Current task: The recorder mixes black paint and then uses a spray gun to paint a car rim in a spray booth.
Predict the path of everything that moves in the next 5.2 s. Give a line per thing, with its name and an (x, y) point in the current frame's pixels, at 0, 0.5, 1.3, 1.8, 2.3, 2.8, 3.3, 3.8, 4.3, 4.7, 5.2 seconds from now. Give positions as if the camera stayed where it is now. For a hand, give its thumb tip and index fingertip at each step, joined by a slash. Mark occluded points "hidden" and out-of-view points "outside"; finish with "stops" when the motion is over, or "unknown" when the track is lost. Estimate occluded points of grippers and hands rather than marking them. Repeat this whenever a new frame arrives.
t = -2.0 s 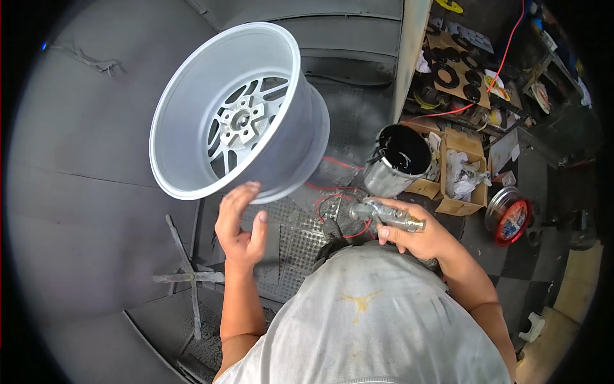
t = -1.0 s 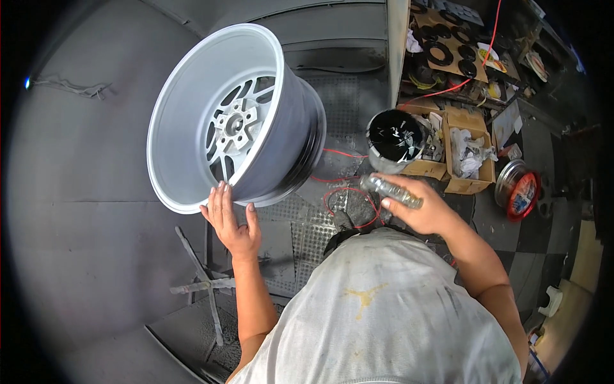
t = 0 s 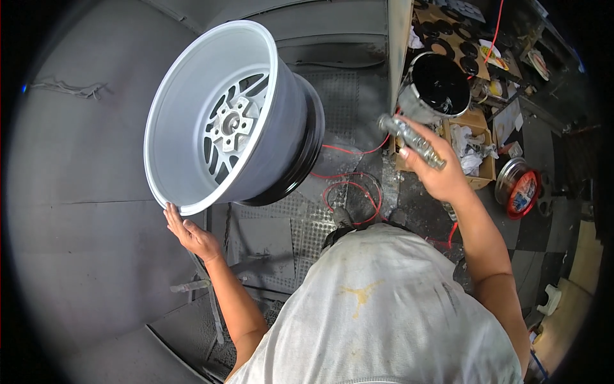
metal spray gun with paint cup: (420, 113) (379, 172) (384, 162) (403, 132) (402, 150) (377, 187) (422, 118) (397, 161) (378, 191) (412, 135) (379, 187)
left hand: (188, 221)/(176, 204) (245, 203)/(217, 180) (200, 214)/(191, 196) (209, 214)/(195, 193) (209, 210)/(199, 188) (193, 213)/(189, 193) (181, 215)/(173, 196) (220, 205)/(209, 180) (203, 216)/(197, 188) (174, 217)/(170, 195) (217, 217)/(208, 187)
right hand: (406, 156)/(398, 126) (376, 213)/(363, 187) (378, 209)/(365, 182) (391, 175)/(383, 148) (392, 190)/(383, 161) (377, 231)/(361, 203) (401, 160)/(398, 128) (388, 200)/(378, 173) (379, 233)/(364, 208) (399, 179)/(390, 147) (376, 230)/(362, 204)

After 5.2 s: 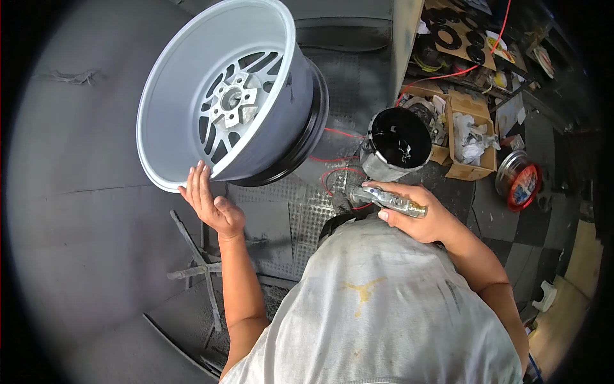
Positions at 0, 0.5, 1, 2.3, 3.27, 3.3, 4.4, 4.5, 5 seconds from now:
metal spray gun with paint cup: (390, 167) (420, 126) (411, 144) (390, 165) (427, 136) (431, 129) (381, 226) (376, 237) (357, 287)
left hand: (214, 198)/(205, 166) (208, 199)/(202, 169) (186, 201)/(183, 176) (187, 204)/(187, 180) (171, 205)/(163, 197) (183, 208)/(178, 202) (367, 248)/(366, 250) (368, 252)/(372, 254) (362, 295)/(368, 290)
right hand: (385, 213)/(371, 185) (405, 169)/(400, 142) (404, 182)/(393, 154) (387, 207)/(373, 180) (415, 183)/(405, 153) (419, 174)/(409, 144) (392, 253)/(380, 237) (389, 264)/(376, 248) (378, 304)/(368, 295)

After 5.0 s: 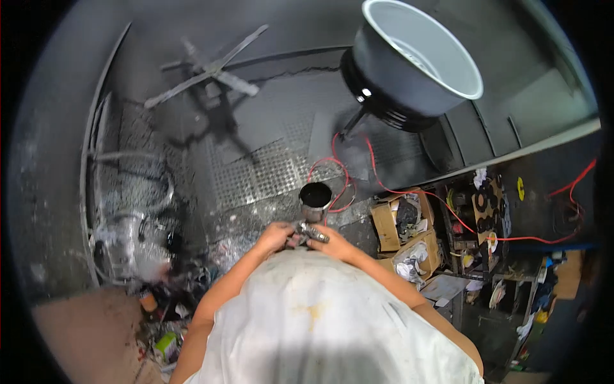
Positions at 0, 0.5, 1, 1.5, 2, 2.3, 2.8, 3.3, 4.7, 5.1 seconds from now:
metal spray gun with paint cup: (314, 211) (300, 211) (312, 214) (317, 214) (312, 212) (299, 215) (299, 215) (298, 214) (318, 215) (312, 218)
left hand: (294, 227)/(299, 230) (286, 228)/(292, 231) (295, 230)/(298, 234) (295, 224)/(298, 230) (288, 225)/(290, 229) (281, 231)/(280, 234) (279, 229)/(278, 236) (279, 226)/(276, 233) (314, 230)/(318, 233) (311, 236)/(316, 239)
right hand: (309, 242)/(306, 229) (302, 241)/(302, 231) (312, 242)/(310, 231) (313, 242)/(308, 232) (305, 244)/(300, 234) (302, 249)/(296, 233) (301, 250)/(296, 234) (299, 250)/(294, 232) (335, 232)/(324, 229) (331, 236)/(321, 232)

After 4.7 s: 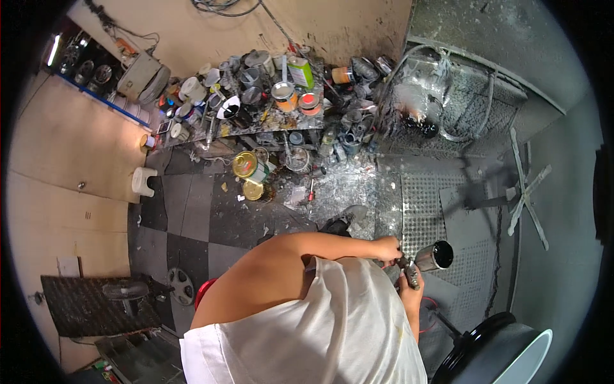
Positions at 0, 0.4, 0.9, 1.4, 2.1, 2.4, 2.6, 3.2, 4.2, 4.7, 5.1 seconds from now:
metal spray gun with paint cup: (422, 262) (421, 256) (423, 240) (412, 228) (400, 221) (390, 222) (372, 230) (348, 231) (291, 138) (267, 114) (261, 105)
white paper paint strainer: (229, 108) (229, 108) (229, 108) (229, 108) (229, 108) (229, 108) (229, 108) (229, 108) (229, 105) (196, 120) (200, 142)
left hand: (400, 256)/(394, 259) (396, 252)/(389, 256) (401, 236)/(393, 239) (387, 223)/(382, 226) (372, 212)/(368, 215) (358, 217)/(354, 214) (325, 247)/(323, 243) (297, 228)/(296, 225) (222, 117)/(223, 116) (195, 135)/(194, 134) (199, 157)/(198, 158)
right hand: (401, 274)/(405, 265) (399, 271)/(403, 262) (401, 250)/(406, 243) (391, 238)/(396, 233) (375, 233)/(387, 223) (365, 237)/(372, 227) (349, 248)/(355, 236) (329, 252)/(336, 237) (278, 160)/(285, 147) (271, 132)/(270, 122) (268, 118)/(272, 108)

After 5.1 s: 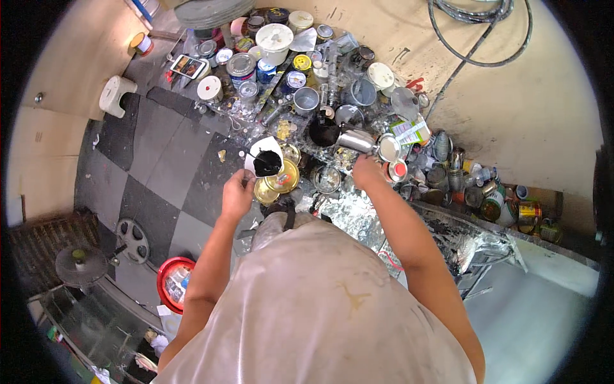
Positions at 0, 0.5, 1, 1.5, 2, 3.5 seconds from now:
metal spray gun with paint cup: (357, 143) (354, 133) (374, 182) (403, 211) (425, 221) (387, 223)
white paper paint strainer: (265, 159) (278, 154) (330, 130) (427, 173) (428, 175) (403, 207)
left hand: (253, 179)/(251, 178) (263, 174)/(261, 172) (308, 153)/(307, 151) (401, 189)/(403, 186) (402, 194)/(401, 191) (324, 167)/(321, 137)
right hand: (360, 172)/(367, 157) (361, 160)/(367, 144) (361, 204)/(364, 183) (385, 227)/(396, 210) (408, 235)/(421, 218) (371, 240)/(381, 221)

